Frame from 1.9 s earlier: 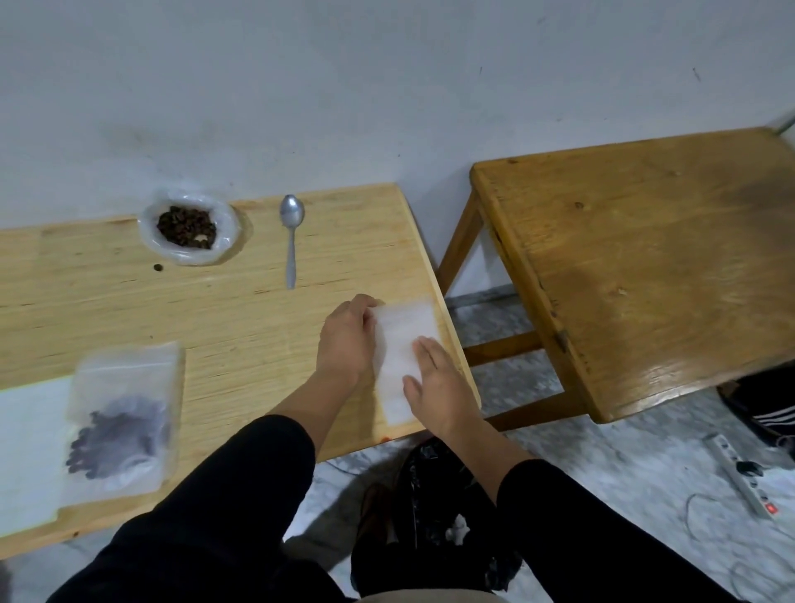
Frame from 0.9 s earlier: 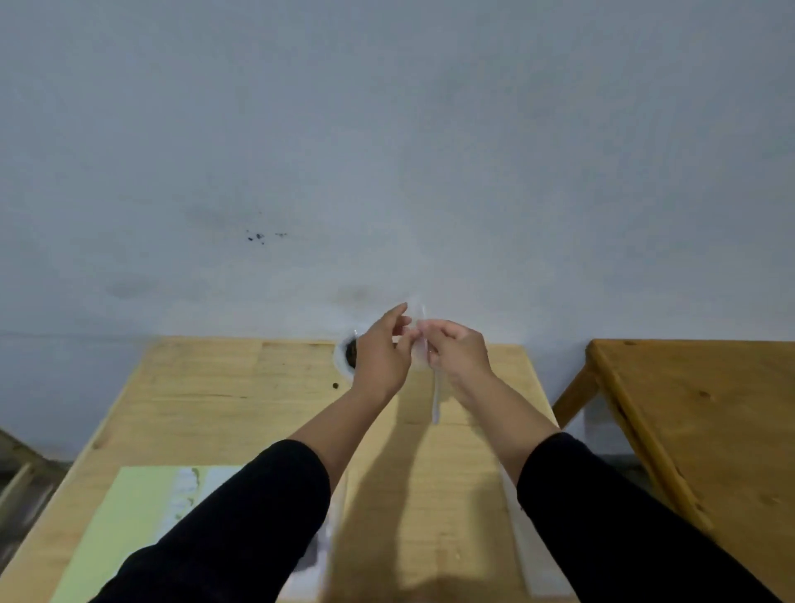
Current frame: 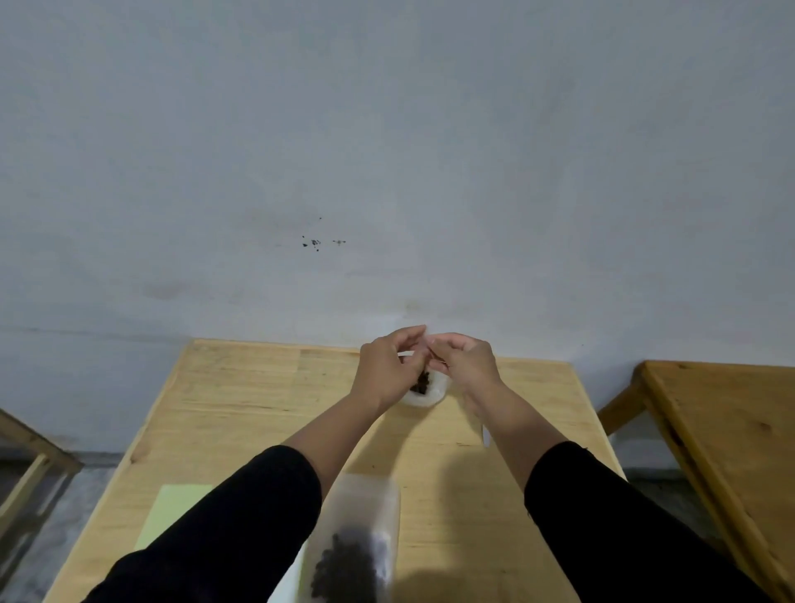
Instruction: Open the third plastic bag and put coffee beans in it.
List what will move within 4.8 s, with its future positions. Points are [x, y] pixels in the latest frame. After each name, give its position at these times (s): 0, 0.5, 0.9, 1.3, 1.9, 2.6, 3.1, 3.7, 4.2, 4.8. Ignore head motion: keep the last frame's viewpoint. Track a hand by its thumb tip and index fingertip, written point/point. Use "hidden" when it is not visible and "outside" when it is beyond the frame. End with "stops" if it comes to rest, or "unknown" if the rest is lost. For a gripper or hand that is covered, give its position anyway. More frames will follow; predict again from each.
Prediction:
translucent zip plastic bag: [420, 367] [447, 370] [446, 369] [431, 372] [421, 390] [395, 406] [382, 397] [374, 394] [375, 396] [389, 388]
metal spoon: [486, 435] [486, 435] [486, 435] [486, 435] [486, 435] [482, 389] [486, 370] [450, 377] [439, 373] [456, 356]
left hand: [427, 344]/[423, 325] [436, 341]/[445, 335] [426, 339]/[433, 336] [455, 391]/[435, 333] [426, 414]/[415, 353] [412, 419]/[382, 363] [400, 406]/[366, 354] [391, 406]/[360, 358] [393, 408]/[363, 358] [406, 402]/[376, 352]
right hand: [428, 340]/[422, 342] [452, 338]/[447, 335] [454, 348]/[444, 342] [453, 350]/[432, 343] [447, 372]/[431, 364] [492, 421]/[480, 410] [482, 380]/[477, 381] [460, 372]/[451, 378] [456, 377]/[448, 375] [481, 349]/[467, 352]

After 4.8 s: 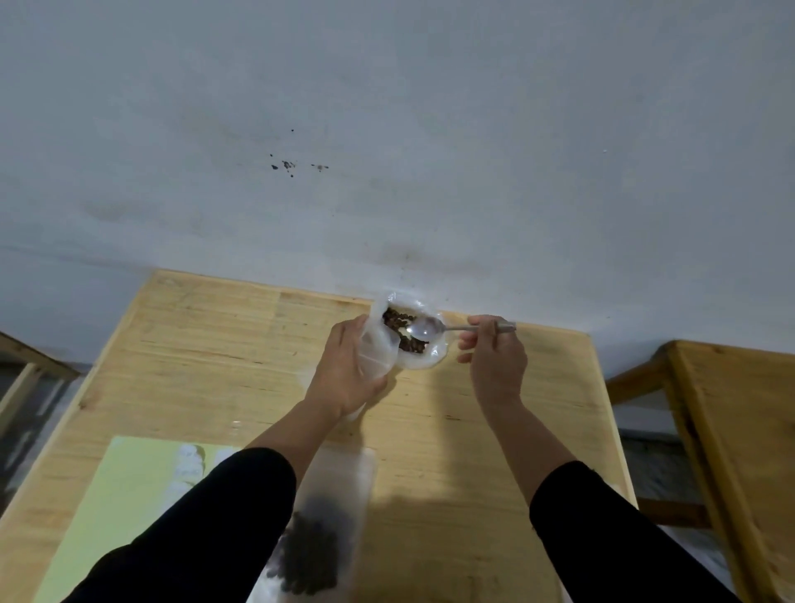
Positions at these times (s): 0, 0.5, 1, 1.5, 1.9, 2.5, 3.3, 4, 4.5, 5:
translucent zip plastic bag: [374, 354] [367, 360] [380, 362] [373, 359] [375, 354] [385, 355] [413, 370] [455, 389] [339, 460] [286, 522]
metal spoon: [457, 328] [437, 352] [441, 342] [458, 350] [424, 343] [439, 336] [490, 374] [478, 368] stops
left hand: [392, 373]/[363, 310] [387, 377]/[360, 314] [398, 382]/[369, 318] [391, 378]/[365, 314] [393, 373]/[365, 312] [401, 370]/[371, 309] [429, 385]/[402, 321] [483, 404]/[440, 325] [347, 388]/[334, 376] [259, 431]/[259, 435]
right hand: [489, 321]/[471, 324] [449, 350]/[442, 349] [474, 338]/[456, 340] [486, 349]/[470, 348] [431, 343]/[425, 339] [469, 335]/[455, 333] [489, 401]/[493, 411] [474, 356]/[465, 360] [375, 376]/[372, 382] [342, 438]/[331, 437]

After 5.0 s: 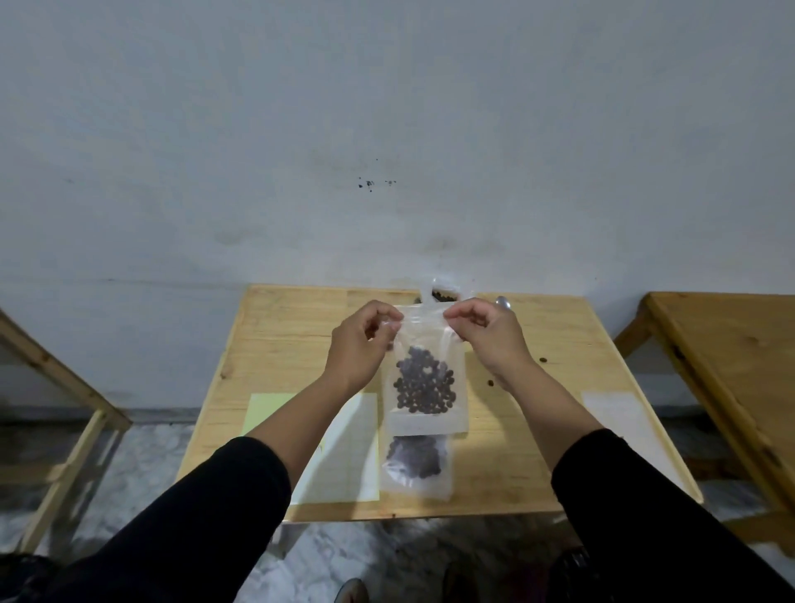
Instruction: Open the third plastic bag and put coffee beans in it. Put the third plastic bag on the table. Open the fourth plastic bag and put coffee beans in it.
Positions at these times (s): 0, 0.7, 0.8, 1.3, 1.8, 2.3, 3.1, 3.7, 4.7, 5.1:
translucent zip plastic bag: [425, 370] [422, 375] [422, 374] [421, 423] [420, 438] [429, 439] stops
translucent zip plastic bag: [629, 429] [629, 429] [629, 429] [629, 429] [629, 429] [629, 429] [629, 429] [647, 423] [588, 271] [487, 279]
left hand: [396, 323]/[402, 317] [412, 329]/[407, 328] [412, 330]/[407, 331] [404, 393]/[400, 371] [402, 419]/[401, 397] [450, 384]/[443, 360] [589, 406]/[580, 396] [594, 392]/[591, 378] [547, 277]/[539, 253] [466, 274]/[471, 249]
right hand: [449, 319]/[445, 313] [419, 327]/[420, 323] [419, 328]/[420, 324] [432, 395]/[432, 391] [428, 416]/[436, 396] [465, 404]/[474, 393] [628, 428]/[638, 403] [622, 431]/[635, 406] [563, 266]/[557, 272] [485, 262]/[476, 271]

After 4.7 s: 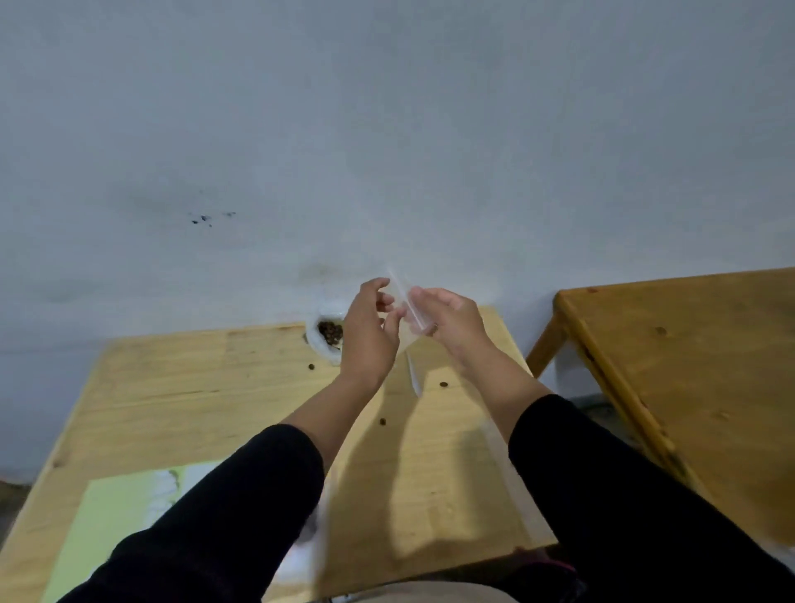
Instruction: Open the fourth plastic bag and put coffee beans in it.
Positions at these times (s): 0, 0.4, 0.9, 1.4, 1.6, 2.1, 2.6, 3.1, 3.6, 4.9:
translucent zip plastic bag: [409, 307] [300, 332] [310, 328] [361, 328] [358, 325] [356, 331] [344, 315] [334, 321] [338, 334] [296, 353]
metal spoon: [412, 372] [412, 372] [412, 372] [412, 372] [412, 372] [412, 372] [412, 372] [412, 372] [412, 372] [398, 344]
left hand: [399, 306]/[388, 280] [307, 313]/[309, 284] [314, 311]/[321, 288] [341, 304]/[345, 285] [342, 306]/[344, 287] [343, 308]/[350, 296] [321, 304]/[336, 291] [361, 362]/[333, 279] [364, 359]/[345, 308] [323, 361]/[281, 325]
right hand: [410, 294]/[407, 300] [321, 300]/[314, 311] [326, 307]/[319, 309] [350, 308]/[352, 311] [351, 303]/[356, 284] [350, 308]/[347, 307] [361, 304]/[355, 307] [353, 314]/[339, 304] [365, 327]/[348, 327] [409, 362]/[405, 358]

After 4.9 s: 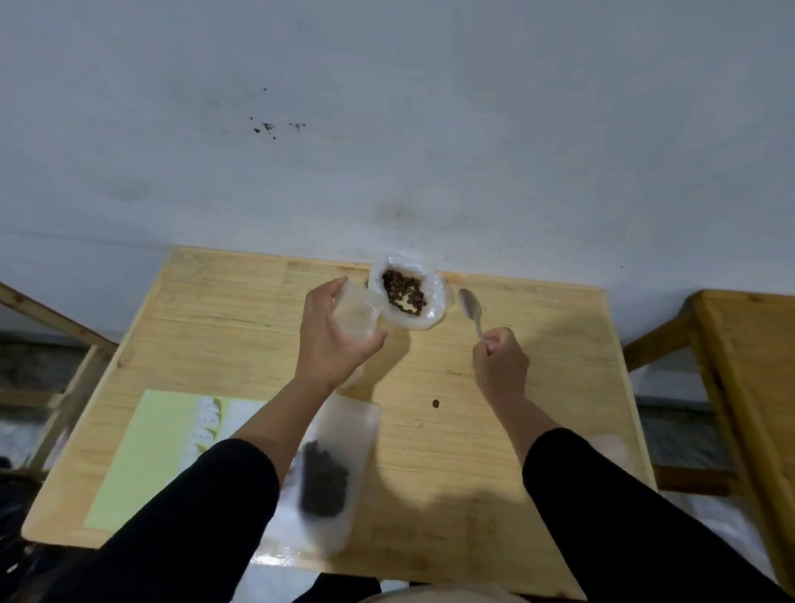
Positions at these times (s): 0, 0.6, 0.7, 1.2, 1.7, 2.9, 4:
translucent zip plastic bag: [355, 321] [351, 319] [353, 318] [359, 307] [366, 299] stops
metal spoon: [477, 323] [424, 312] [430, 312] [422, 290] [430, 264] [419, 251] [438, 272]
left hand: [385, 332]/[345, 278] [375, 335]/[344, 278] [380, 334]/[349, 278] [385, 324]/[355, 271] [389, 316]/[358, 263] stops
right hand: [485, 347]/[481, 340] [453, 305]/[438, 310] [458, 314]/[443, 311] [443, 298]/[432, 292] [475, 256]/[449, 260] [464, 241]/[443, 247] [472, 276]/[455, 273]

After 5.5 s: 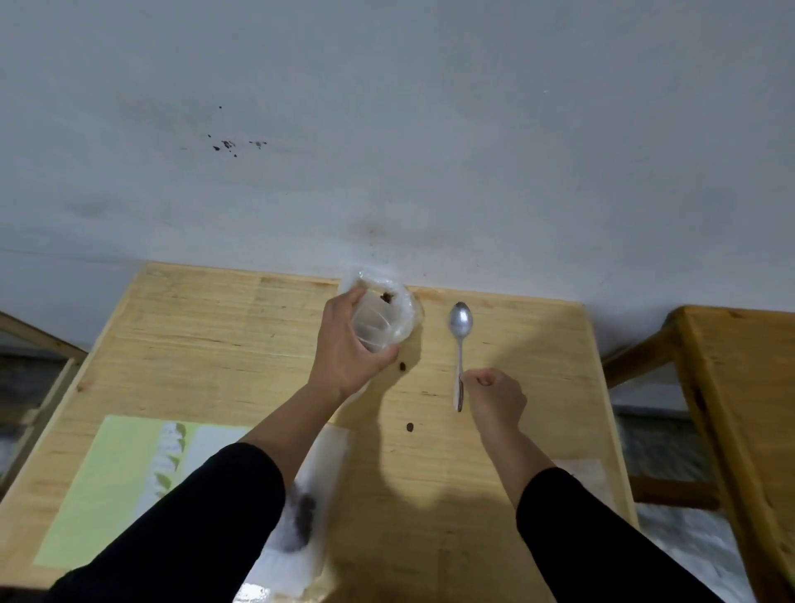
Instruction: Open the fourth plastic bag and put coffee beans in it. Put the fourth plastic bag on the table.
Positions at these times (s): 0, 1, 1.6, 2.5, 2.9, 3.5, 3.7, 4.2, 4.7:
translucent zip plastic bag: [373, 327] [254, 413] [197, 473] [207, 462] [260, 497] [277, 511] [278, 519] stops
left hand: [401, 342]/[363, 285] [243, 341]/[242, 343] [183, 374]/[180, 376] [217, 377]/[210, 378] [247, 436]/[253, 408] [261, 472]/[272, 432] [269, 477]/[275, 425] [364, 454]/[372, 398] [526, 495]/[525, 446]
right hand: [469, 373]/[465, 376] [291, 342]/[291, 343] [247, 392]/[238, 390] [227, 398]/[233, 389] [289, 460]/[286, 461] [299, 488]/[314, 457] [278, 509]/[304, 494] [400, 503]/[424, 467] [569, 531]/[599, 495]

